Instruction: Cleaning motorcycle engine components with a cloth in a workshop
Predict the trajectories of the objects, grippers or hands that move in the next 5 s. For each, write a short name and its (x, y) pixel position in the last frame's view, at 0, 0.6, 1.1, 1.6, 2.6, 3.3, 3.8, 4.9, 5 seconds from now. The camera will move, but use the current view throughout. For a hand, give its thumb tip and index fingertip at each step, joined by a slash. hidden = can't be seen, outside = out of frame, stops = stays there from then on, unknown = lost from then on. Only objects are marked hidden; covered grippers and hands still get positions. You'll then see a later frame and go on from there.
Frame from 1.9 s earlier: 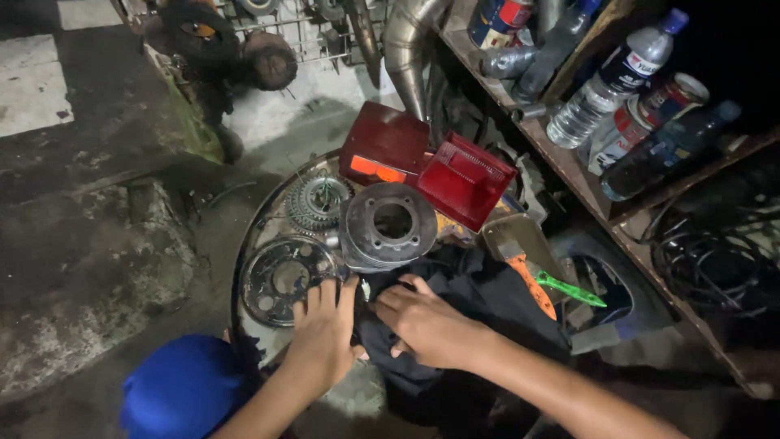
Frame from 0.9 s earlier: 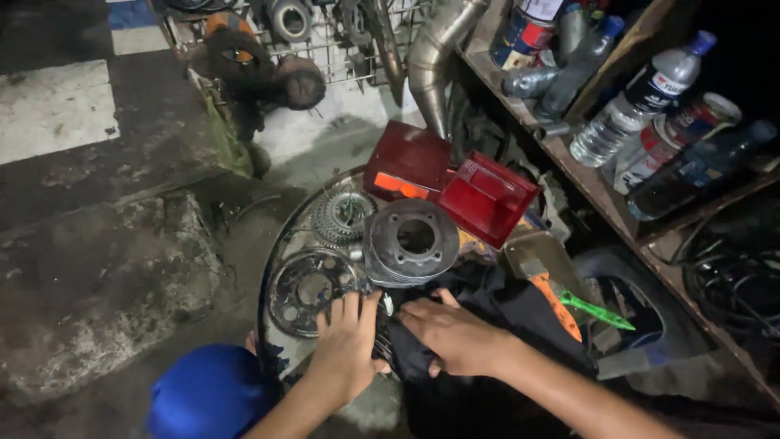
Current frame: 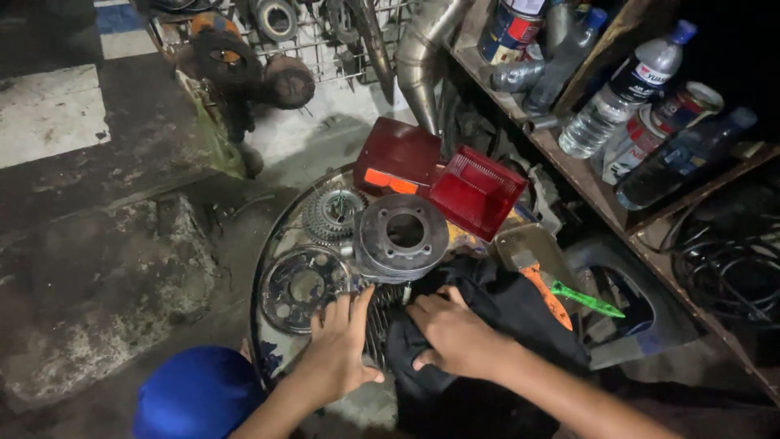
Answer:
left hand: (382, 380)/(370, 288) (382, 363)/(376, 292) (397, 364)/(381, 285) (401, 363)/(381, 283) (398, 362)/(372, 285) (395, 363)/(367, 289) (397, 362)/(366, 292) (397, 354)/(364, 292) (386, 357)/(365, 294)
right hand: (417, 371)/(414, 322) (423, 363)/(419, 328) (431, 345)/(414, 320) (433, 346)/(415, 321) (430, 339)/(430, 326) (424, 348)/(419, 320) (424, 325)/(440, 321) (413, 382)/(407, 336) (413, 394)/(408, 349)

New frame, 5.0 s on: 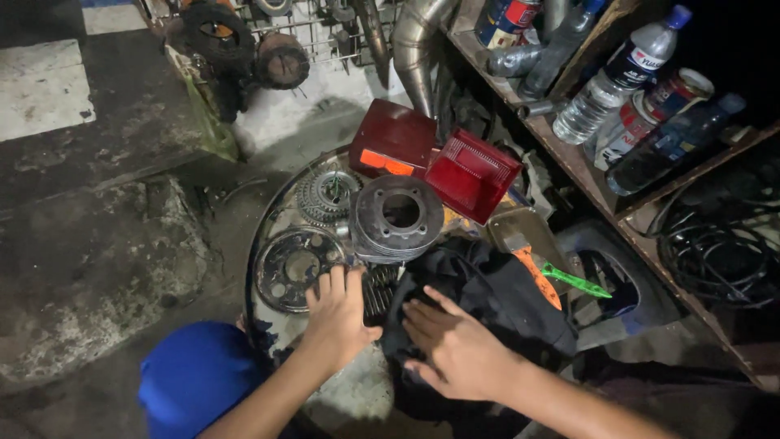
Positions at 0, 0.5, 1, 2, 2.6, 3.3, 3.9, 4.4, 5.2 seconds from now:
black cloth: (475, 315) (474, 312) (473, 315) (475, 311) (472, 312) (471, 315) (471, 316) (462, 306) (468, 305)
finned metal cylinder head: (381, 298) (377, 298) (375, 302) (375, 303) (372, 305) (367, 313) (367, 315) (368, 309) (369, 307)
left hand: (380, 334)/(360, 273) (379, 340)/(370, 287) (376, 347)/(378, 285) (369, 348)/(373, 285) (365, 342)/(367, 293) (358, 342)/(360, 313) (349, 303)/(348, 281) (332, 281)/(333, 264) (347, 289)/(355, 269)
right hand: (408, 367)/(402, 325) (409, 364)/(401, 310) (409, 361)/(400, 307) (411, 373)/(406, 314) (406, 381)/(390, 325) (385, 353)/(375, 311) (389, 326)/(397, 328) (366, 355)/(362, 319) (395, 358)/(366, 341)

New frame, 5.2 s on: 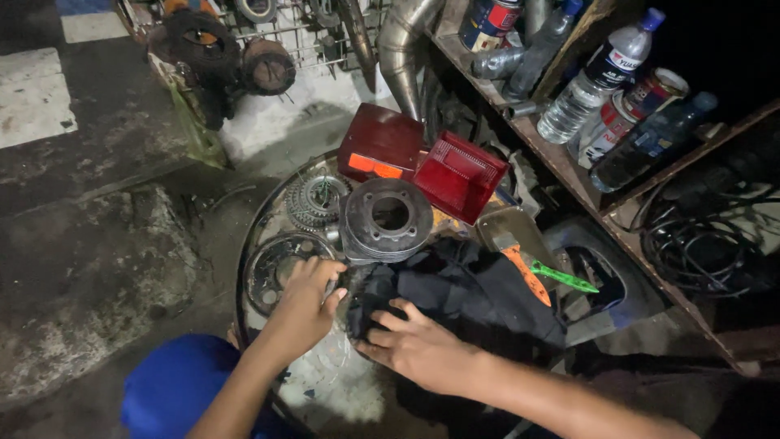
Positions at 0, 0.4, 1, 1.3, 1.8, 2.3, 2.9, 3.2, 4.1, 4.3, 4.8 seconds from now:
left hand: (338, 293)/(345, 274) (355, 295)/(361, 280) (358, 294)/(363, 276) (350, 289)/(348, 256) (343, 292)/(339, 258) (339, 298)/(341, 282) (337, 304)/(342, 293) (331, 324)/(350, 300) (352, 344)/(354, 299) (354, 343)/(352, 292) (354, 343)/(347, 278)
right hand: (388, 361)/(359, 345) (389, 373)/(357, 347) (379, 390)/(345, 339) (403, 365)/(374, 339) (423, 358)/(385, 322) (389, 368)/(374, 309) (395, 352)/(386, 300) (388, 376)/(383, 314) (394, 377)/(387, 316) (384, 375)/(371, 312) (391, 383)/(380, 328)

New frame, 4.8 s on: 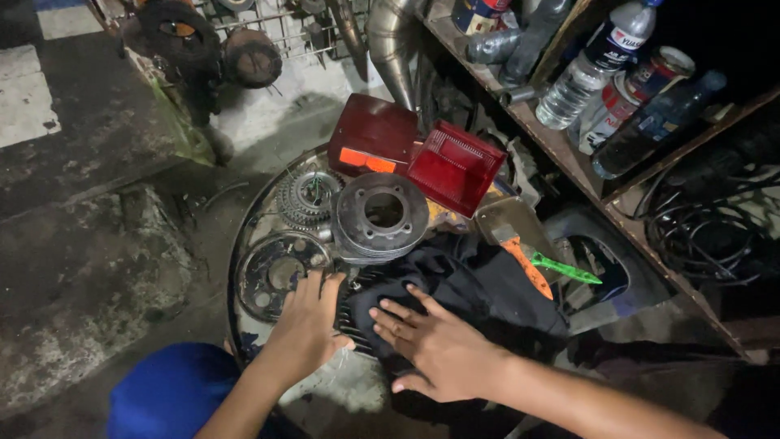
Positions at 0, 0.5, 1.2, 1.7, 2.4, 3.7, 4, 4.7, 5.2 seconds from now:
left hand: (352, 346)/(343, 279) (352, 341)/(347, 269) (354, 345)/(348, 268) (353, 342)/(353, 269) (353, 344)/(347, 263) (348, 345)/(347, 287) (346, 343)/(352, 285) stops
right hand: (390, 389)/(377, 330) (397, 382)/(383, 331) (388, 367)/(370, 327) (401, 370)/(363, 327) (404, 363)/(375, 329) (388, 365)/(362, 328) (397, 363)/(370, 330) (420, 359)/(397, 317) (416, 355)/(395, 310)

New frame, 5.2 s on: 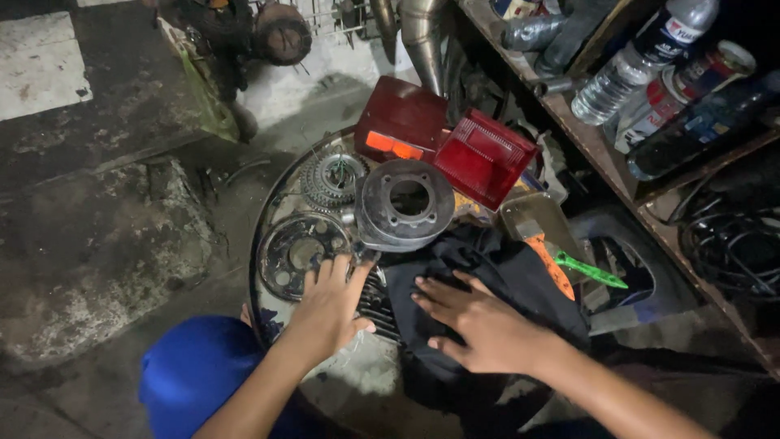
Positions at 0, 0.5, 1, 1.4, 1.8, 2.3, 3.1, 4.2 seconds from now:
black cloth: (483, 306) (479, 317) (482, 299) (482, 303) (483, 303) (489, 302) (500, 312) (493, 306)
finned metal cylinder head: (378, 304) (377, 311) (382, 295) (380, 302) (385, 307) (396, 313) (411, 302) (407, 304)
left hand: (371, 327)/(369, 265) (353, 326)/(371, 291) (349, 296)/(373, 257) (349, 290)/(372, 272) (363, 279)/(360, 279) (410, 293)/(384, 258) (414, 305)/(407, 255) (413, 321)/(418, 256)
right hand: (433, 344)/(415, 298) (409, 360)/(401, 301) (398, 356)/(388, 289) (412, 368)/(390, 306) (420, 369)/(397, 318) (416, 350)/(408, 329) (502, 324)/(461, 297) (438, 333)/(424, 282)

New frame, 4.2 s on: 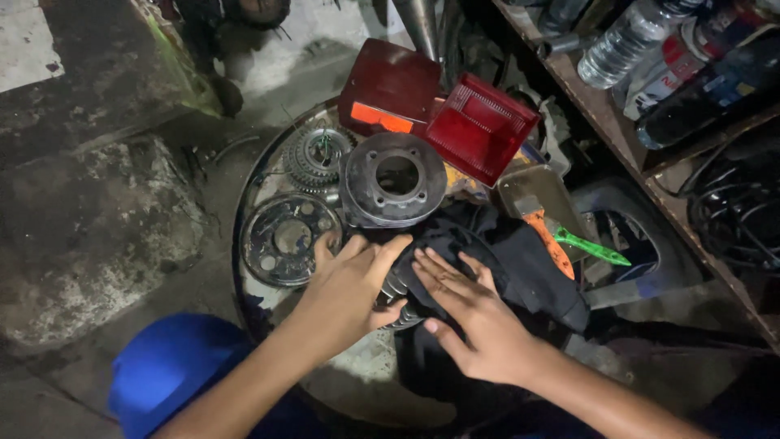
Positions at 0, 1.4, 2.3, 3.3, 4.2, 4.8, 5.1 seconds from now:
finned metal cylinder head: (395, 290) (392, 290) (395, 285) (389, 281) (405, 276) (387, 287) (369, 276)
left hand: (402, 307)/(406, 239) (402, 309)/(394, 237) (398, 300)/(378, 234) (394, 290)/(367, 225) (401, 296)/(408, 227) (384, 314)/(376, 248) (343, 289)/(338, 256)
right hand: (427, 321)/(412, 268) (427, 341)/(409, 286) (440, 304)/(424, 262) (440, 304)/(422, 276) (472, 264)/(474, 263) (415, 256)/(406, 255) (413, 299)/(399, 276)

